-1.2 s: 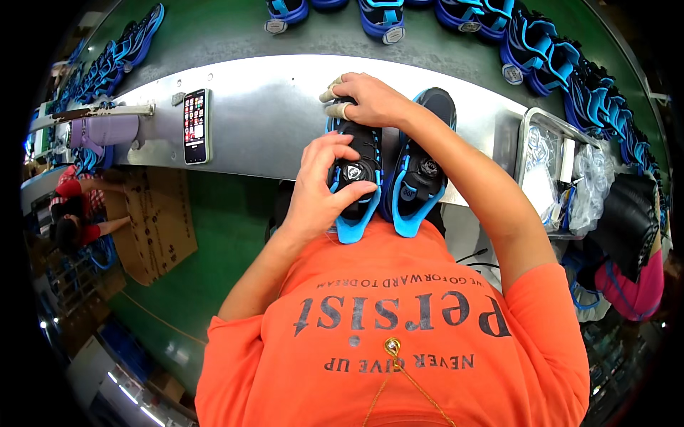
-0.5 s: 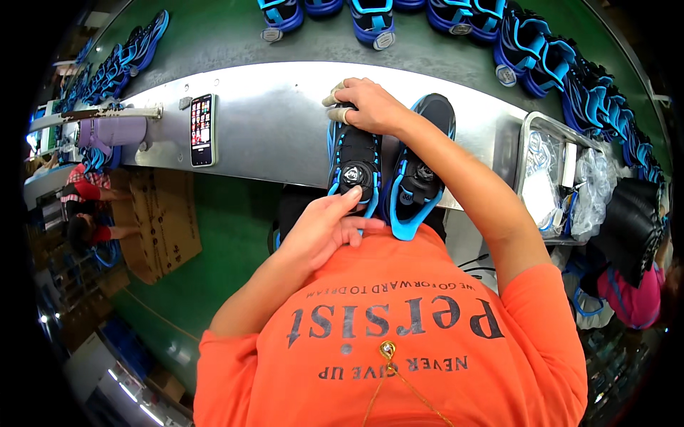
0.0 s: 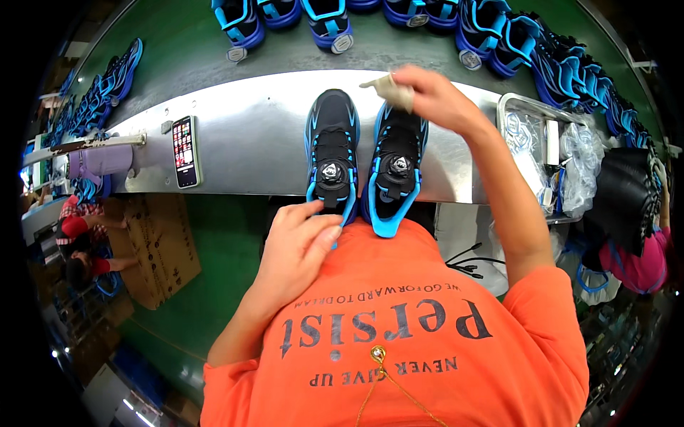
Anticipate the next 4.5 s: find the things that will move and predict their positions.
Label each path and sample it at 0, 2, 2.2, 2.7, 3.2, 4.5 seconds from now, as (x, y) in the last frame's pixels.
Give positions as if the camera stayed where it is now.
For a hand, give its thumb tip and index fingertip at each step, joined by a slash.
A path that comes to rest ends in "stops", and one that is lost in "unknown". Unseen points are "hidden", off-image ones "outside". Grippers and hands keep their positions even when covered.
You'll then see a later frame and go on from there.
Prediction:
black and blue sneaker: (332, 160) (140, 72) stops
black and blue sneaker: (238, 23) (325, 163) (327, 177) (332, 172) (339, 171) (360, 179)
black and blue sneaker: (280, 12) (369, 147) (376, 164) (397, 165) (401, 172) (420, 174)
left hand: (332, 233)/(333, 207) (389, 221)/(380, 188) (351, 197)/(344, 152) (354, 210)/(363, 198) (366, 197)/(367, 168) (375, 194)/(376, 185)
right hand: (379, 100)/(365, 85) (392, 156)/(361, 126) (401, 165)/(373, 139) (418, 200)/(392, 176) (417, 202)/(400, 170) (426, 202)/(414, 176)

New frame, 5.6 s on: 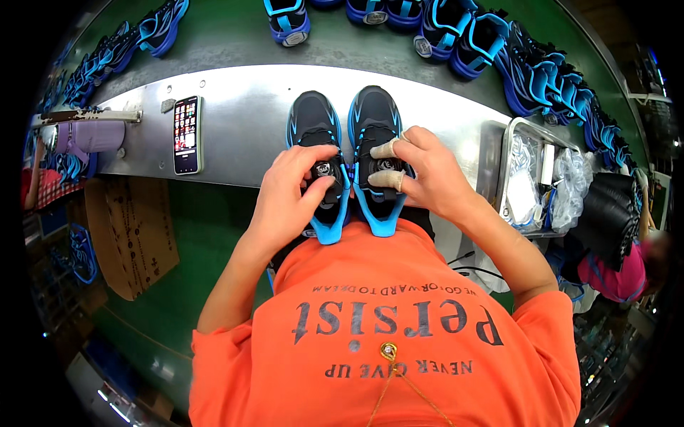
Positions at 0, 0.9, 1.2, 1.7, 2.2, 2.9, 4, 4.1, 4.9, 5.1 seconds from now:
black and blue sneaker: (317, 162) (314, 163) (315, 163) (312, 162) (311, 165) (307, 165) (237, 124) (168, 82) (149, 39) (149, 39)
black and blue sneaker: (376, 158) (372, 158) (372, 158) (371, 158) (370, 158) (368, 155) (301, 142) (224, 84) (183, 23) (183, 23)
black and blue sneaker: (287, 19) (287, 19) (287, 19) (287, 19) (287, 19) (287, 19) (287, 19) (287, 19) (252, 96) (293, 144)
black and blue sneaker: (325, 3) (325, 3) (325, 3) (325, 3) (325, 3) (325, 3) (325, 3) (325, 3) (303, 51) (356, 123)
left hand: (331, 180)/(336, 156) (316, 175)/(319, 143) (319, 178)/(321, 149) (321, 184)/(317, 153) (314, 185)/(318, 149) (287, 195)/(295, 199) (272, 136)/(273, 148) (191, 81)/(200, 99) (301, 160)/(287, 156) (335, 223)/(322, 216)
right hand: (384, 184)/(375, 162) (379, 193)/(367, 164) (378, 187)/(373, 161) (373, 181)/(370, 156) (381, 160)/(371, 134) (319, 185)/(295, 170) (281, 64)/(272, 51) (313, 22)/(312, 17) (348, 102)/(341, 87) (384, 204)/(374, 184)

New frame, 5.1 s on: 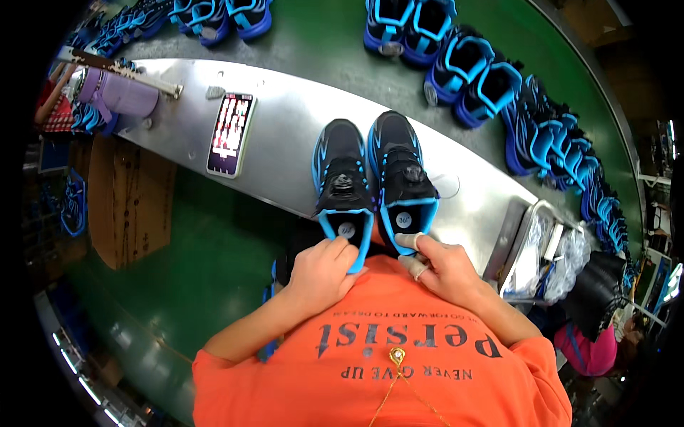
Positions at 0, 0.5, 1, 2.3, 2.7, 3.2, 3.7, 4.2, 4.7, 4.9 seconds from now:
black and blue sneaker: (343, 190) (361, 220) (365, 220) (378, 231) (384, 225) (394, 235) (402, 235) (410, 236) stops
black and blue sneaker: (402, 181) (415, 225) (429, 231) (441, 240) (445, 231) (449, 241) (451, 238) (454, 240) stops
left hand: (360, 267)/(350, 259) (370, 238)/(382, 212) (364, 257)/(386, 235) (396, 248)/(392, 235) (401, 247)/(400, 224) (404, 252)/(406, 230) (404, 253)/(411, 228) (409, 257)/(417, 232) (409, 252)/(414, 230) (410, 258)/(416, 226)
right hand: (408, 260)/(403, 240) (428, 227)/(422, 197) (432, 243)/(424, 218) (447, 253)/(436, 241) (444, 253)/(436, 229) (450, 261)/(441, 242) (451, 259)/(446, 237) (453, 261)/(449, 239) (448, 264)/(449, 243) (453, 261)/(454, 238)

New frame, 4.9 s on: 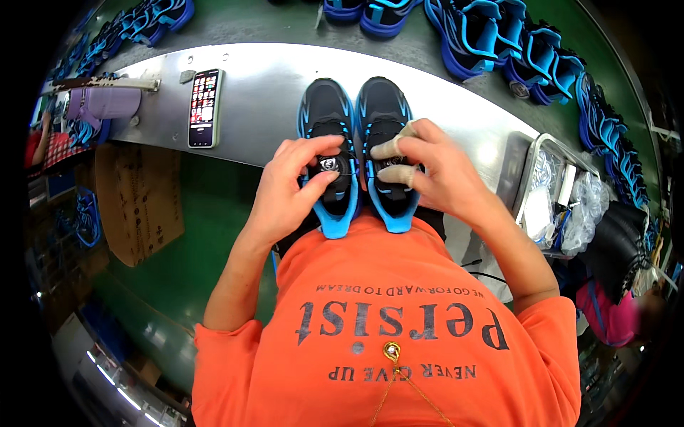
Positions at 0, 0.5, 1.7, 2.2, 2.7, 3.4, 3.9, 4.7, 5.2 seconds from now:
black and blue sneaker: (328, 155) (325, 154) (317, 153) (324, 153) (322, 153) (331, 145) (268, 125) (167, 11) (167, 11)
black and blue sneaker: (387, 153) (384, 150) (380, 149) (380, 149) (380, 149) (386, 150) (334, 147) (191, 1) (191, 1)
black and blue sneaker: outside outside outside outside outside outside outside outside (297, 10)
black and blue sneaker: outside outside outside outside outside outside outside outside (356, 2)
black and blue sneaker: (344, 9) (344, 9) (344, 9) (344, 9) (344, 9) (344, 9) (344, 9) outside outside
black and blue sneaker: (388, 16) (388, 16) (388, 16) (388, 16) (388, 16) (388, 16) (388, 16) outside (475, 9)
left hand: (335, 178)/(335, 141) (331, 178)/(334, 143) (297, 180)/(304, 183) (332, 172)/(312, 161) (319, 206)/(329, 200) (386, 219)/(389, 189) (292, 156)/(291, 168) outside (345, 23)/(324, 16)
right hand: (387, 176)/(380, 147) (387, 141)/(377, 124) (343, 151)/(334, 103) (338, 184)/(324, 136) (327, 174)/(321, 154) (384, 171)/(377, 145) (406, 119)/(404, 85) (295, 13)/outside (462, 37)/(465, 16)

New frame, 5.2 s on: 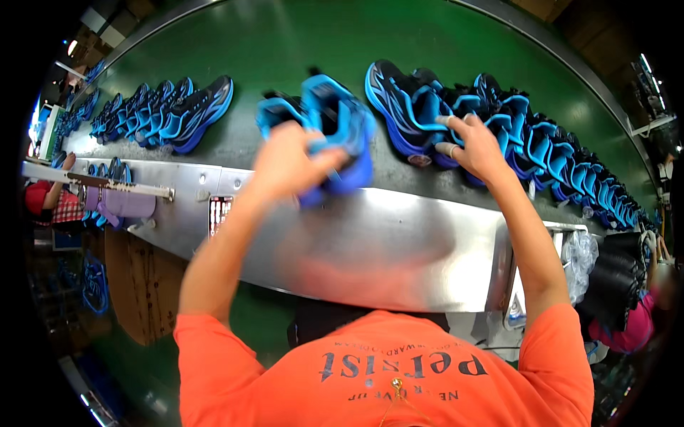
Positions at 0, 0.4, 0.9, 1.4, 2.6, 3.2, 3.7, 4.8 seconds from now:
black and blue sneaker: (289, 144) (361, 280) (356, 292) (355, 290) (358, 294) (364, 300) (371, 306) (375, 305)
black and blue sneaker: (340, 130) (414, 268) (410, 282) (404, 278) (412, 275) (415, 278) (418, 286) (414, 278)
black and blue sneaker: (404, 112) (389, 158) stops
black and blue sneaker: (447, 120) (436, 165) stops
left hand: (333, 160)/(313, 150) (398, 341)/(392, 312) (367, 309)/(379, 293) (349, 313)/(367, 293) (370, 311)/(382, 295) (361, 323)/(377, 306) (383, 325)/(380, 304) (386, 317)/(389, 295)
right hand: (439, 146)/(439, 122) (424, 277)/(408, 255) (417, 301)/(408, 275) (418, 300)/(400, 281) (418, 312)/(411, 305) (424, 312)/(412, 297) (434, 314)/(425, 289) (424, 304)/(418, 285)

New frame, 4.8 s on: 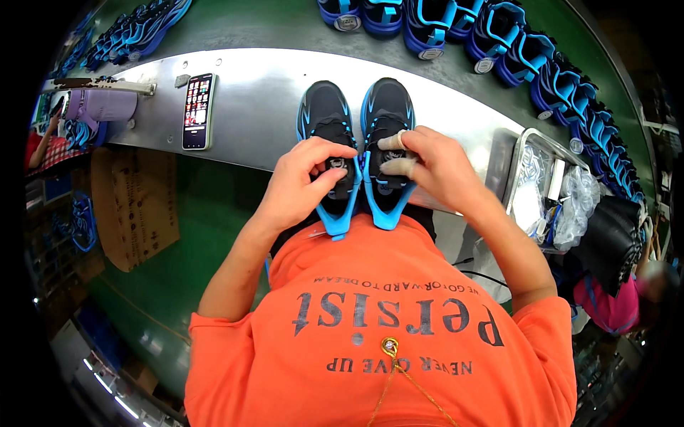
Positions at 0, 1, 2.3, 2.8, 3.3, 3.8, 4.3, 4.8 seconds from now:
black and blue sneaker: (329, 156) (339, 158) (347, 159) (352, 162) (362, 161) (366, 160) (345, 139) outside
black and blue sneaker: (387, 152) (391, 157) (398, 160) (407, 163) (407, 163) (407, 163) (398, 164) outside
left hand: (344, 180)/(349, 152) (341, 178)/(354, 151) (348, 181)/(353, 149) (358, 180)/(359, 147) (362, 182)/(373, 156) (365, 229)/(377, 197) (370, 192)/(357, 192) outside
right hand: (391, 171)/(385, 147) (395, 180)/(395, 155) (418, 173)/(414, 145) (536, 347)/(509, 355) unknown

